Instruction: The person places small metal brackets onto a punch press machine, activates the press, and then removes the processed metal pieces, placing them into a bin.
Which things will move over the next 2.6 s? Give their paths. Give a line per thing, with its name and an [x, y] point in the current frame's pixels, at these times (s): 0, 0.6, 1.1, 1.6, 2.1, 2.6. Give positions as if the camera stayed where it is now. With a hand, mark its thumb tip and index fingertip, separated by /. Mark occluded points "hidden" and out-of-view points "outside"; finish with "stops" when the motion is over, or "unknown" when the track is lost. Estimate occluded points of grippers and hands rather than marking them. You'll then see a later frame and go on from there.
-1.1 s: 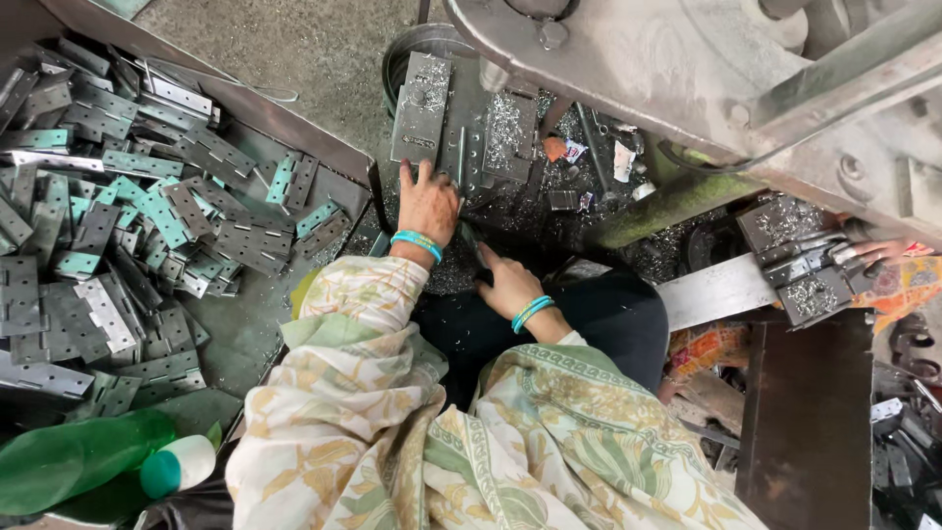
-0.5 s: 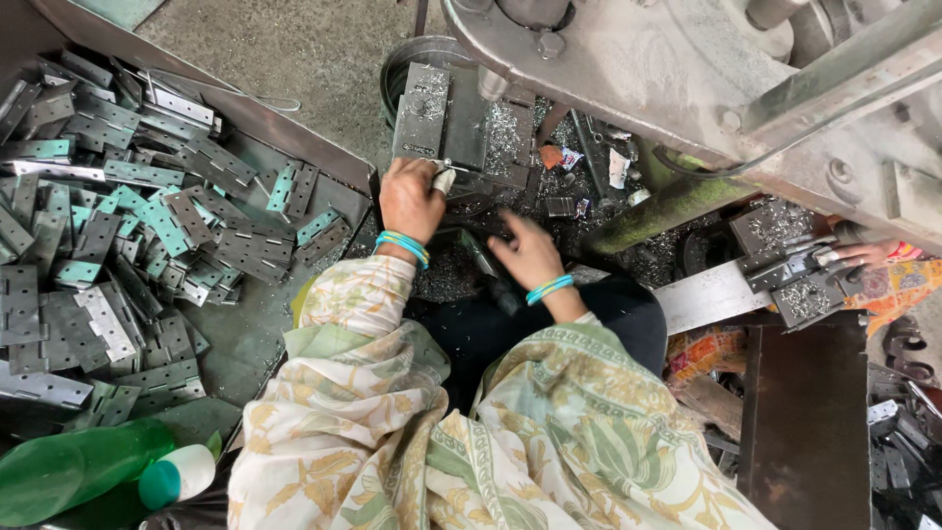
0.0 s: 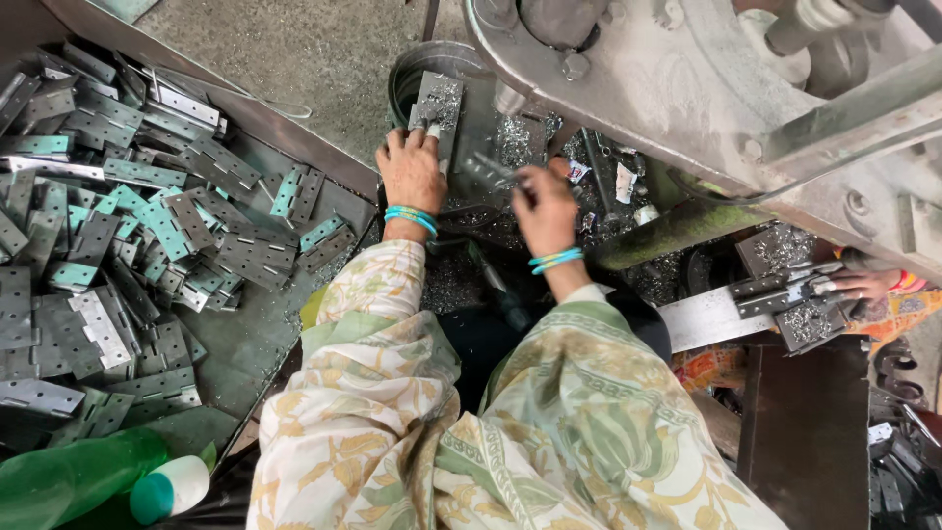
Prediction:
dark steel hinge: [496, 172] [473, 147] [473, 149] [465, 125] [472, 115] [469, 110]
dark greenish steel hinge: [483, 265] [478, 260] [480, 290] [470, 282] [472, 283] [471, 272]
left hand: [452, 159]/[439, 136] [466, 177]/[462, 166] [465, 188]/[461, 177] [461, 166]/[457, 157] [460, 155]/[457, 147] [465, 157]/[460, 141]
right hand: [519, 188]/[524, 172] [483, 300]/[492, 253] [480, 332]/[490, 284] [471, 318]/[481, 273] [473, 324]/[480, 277] [477, 317]/[481, 272]

